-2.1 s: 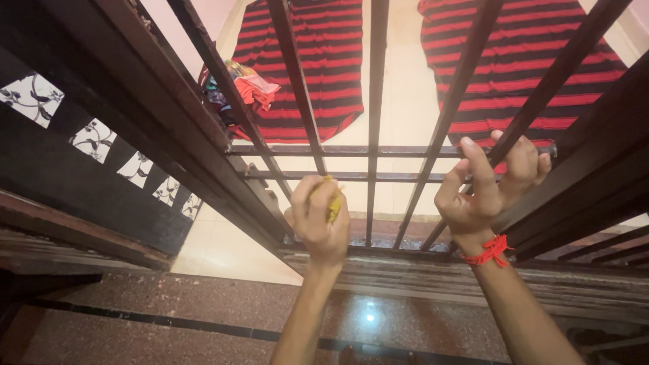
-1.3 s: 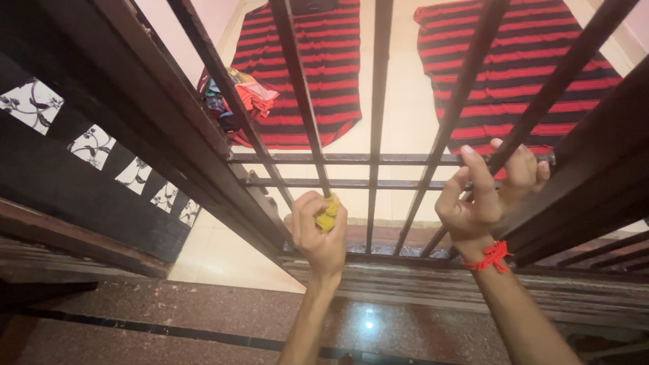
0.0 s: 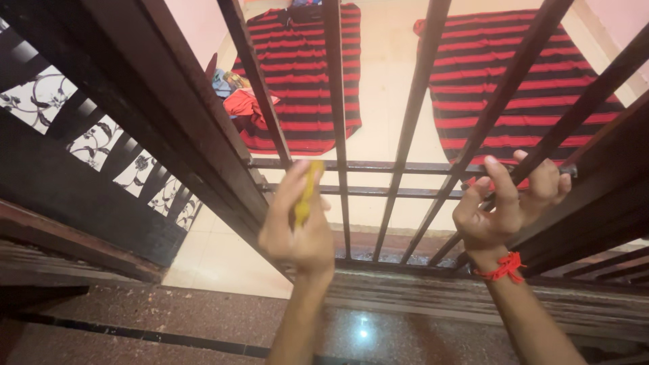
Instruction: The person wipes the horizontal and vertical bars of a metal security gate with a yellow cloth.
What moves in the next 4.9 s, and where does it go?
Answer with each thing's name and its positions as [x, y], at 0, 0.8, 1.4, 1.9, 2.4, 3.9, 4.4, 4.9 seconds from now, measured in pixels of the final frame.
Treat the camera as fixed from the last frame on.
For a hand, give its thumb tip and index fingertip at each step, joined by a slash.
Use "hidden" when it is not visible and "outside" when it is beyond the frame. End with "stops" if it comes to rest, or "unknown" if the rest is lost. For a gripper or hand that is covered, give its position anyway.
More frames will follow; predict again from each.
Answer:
yellow cloth: [308, 191] [338, 172] [337, 173] [332, 165] [332, 165] [355, 165] [351, 177] [373, 172]
left hand: [316, 179]/[303, 176] [354, 174]/[353, 157] [354, 171]/[355, 152] [330, 173]/[324, 132] [325, 165]/[331, 142] [352, 188]/[364, 151] [356, 201]/[364, 178] [366, 177]/[375, 142]
right hand: [487, 184]/[488, 163] [486, 184]/[486, 165] [489, 182]/[487, 162] [445, 207]/[464, 198] [420, 184]/[422, 166] [434, 182]/[423, 167] stops

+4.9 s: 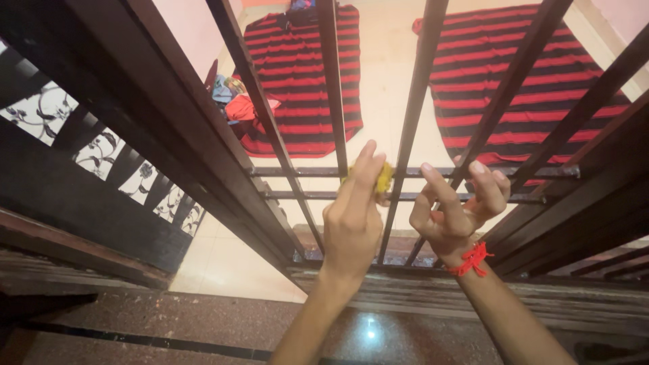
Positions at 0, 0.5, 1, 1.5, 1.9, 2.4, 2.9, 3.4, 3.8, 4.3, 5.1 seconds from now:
yellow cloth: [375, 177] [376, 180] [354, 212] [369, 205] [357, 220] [350, 208] [348, 197] [346, 176] [344, 204] [346, 158] [347, 194]
left hand: [369, 183]/[376, 148] [373, 194]/[382, 161] [358, 218]/[367, 195] [360, 225]/[379, 191] [353, 222]/[360, 206] [351, 210]/[352, 195] [346, 201]/[344, 191] [343, 187]/[344, 171] [357, 217]/[336, 201] [356, 171]/[347, 161] [352, 204]/[346, 194]
right hand: [439, 182]/[426, 171] [438, 183]/[425, 171] [439, 186]/[426, 172] [441, 185]/[426, 171] [442, 184]/[428, 171] [420, 183]/[425, 167] [426, 180]/[427, 165] stops

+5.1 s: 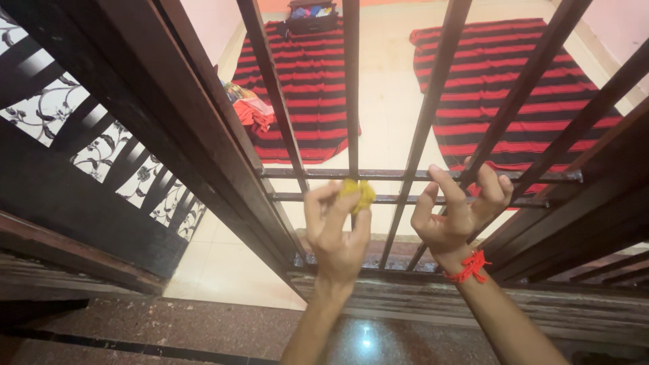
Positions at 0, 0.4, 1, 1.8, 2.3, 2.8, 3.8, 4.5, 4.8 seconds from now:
yellow cloth: [357, 195] [357, 198] [359, 164] [361, 178] [360, 203] [357, 218] [405, 213] [403, 215] [416, 185]
left hand: [361, 205]/[357, 195] [364, 207]/[357, 200] [368, 175]/[358, 165] [366, 186]/[357, 179] [363, 207]/[355, 201] [364, 222]/[360, 218] [413, 215]/[405, 210] [413, 223]/[405, 216] [410, 201]/[409, 187]
right hand: [437, 184]/[436, 168] [437, 185]/[435, 168] [438, 186]/[436, 167] [438, 185]/[436, 167] [438, 185]/[434, 167] [438, 187]/[435, 167] [447, 191]/[435, 167] [446, 193]/[435, 166] [434, 202]/[433, 188]

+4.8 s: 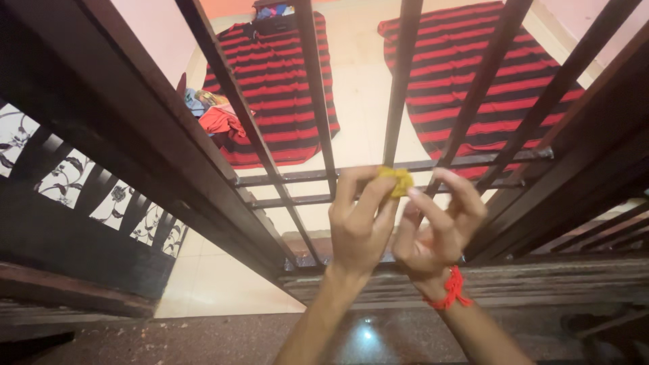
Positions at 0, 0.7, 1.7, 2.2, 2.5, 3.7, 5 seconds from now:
yellow cloth: [396, 181] [383, 177] [376, 199] [369, 205] [393, 176] [374, 205] [318, 164]
left hand: [391, 198]/[389, 185] [318, 173]/[304, 158] [283, 183]/[270, 165] [278, 176]/[251, 152] stops
right hand: [415, 197]/[412, 184] [398, 203]/[389, 178] [378, 207]/[378, 200] [366, 211]/[372, 206] [403, 182]/[411, 171] [366, 203]/[379, 204] [319, 175]/[324, 164]

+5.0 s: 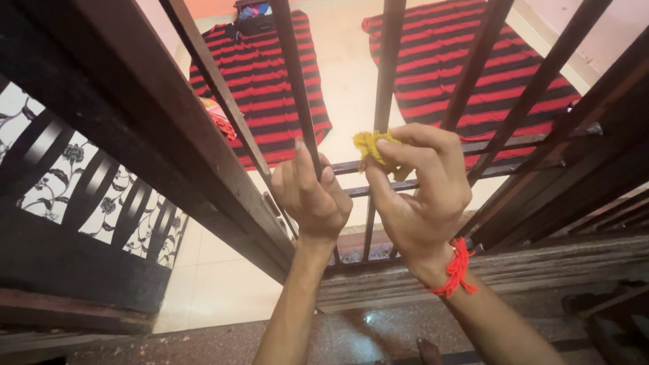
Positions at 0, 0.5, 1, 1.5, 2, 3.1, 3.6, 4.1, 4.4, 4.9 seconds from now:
yellow cloth: [377, 149] [372, 212] [372, 179] [373, 156] [371, 207] [372, 160] [376, 175] [370, 205] [319, 176] [320, 212]
left hand: [326, 166]/[301, 141] [326, 167]/[303, 141] [317, 177]/[301, 146] [281, 166]/[288, 146] [281, 172]/[290, 156] [284, 175]/[293, 162] stops
right hand: [374, 162]/[389, 147] [368, 215]/[378, 206] [371, 188]/[384, 177] [374, 164]/[387, 156] [363, 210]/[372, 208] [373, 165]/[385, 158] [368, 181]/[376, 172] [364, 211]/[372, 201] [322, 189]/[327, 174] [318, 216]/[320, 207]

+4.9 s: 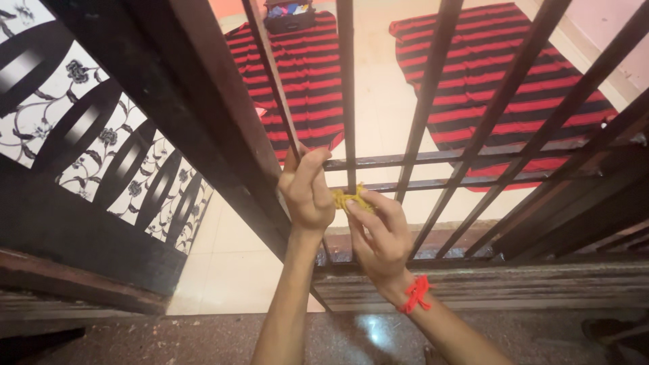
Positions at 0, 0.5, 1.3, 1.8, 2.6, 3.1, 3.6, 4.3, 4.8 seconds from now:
yellow cloth: [351, 200] [347, 175] [350, 188] [346, 153] [361, 163] [365, 192] [356, 203] [358, 187] [351, 173]
right hand: [348, 204]/[352, 195] [355, 186]/[356, 173] [349, 204]/[348, 192] [358, 173]/[355, 158] [372, 182]/[357, 160] [367, 204]/[374, 180] [362, 208]/[365, 191] [348, 205]/[354, 193] [347, 190]/[357, 179]

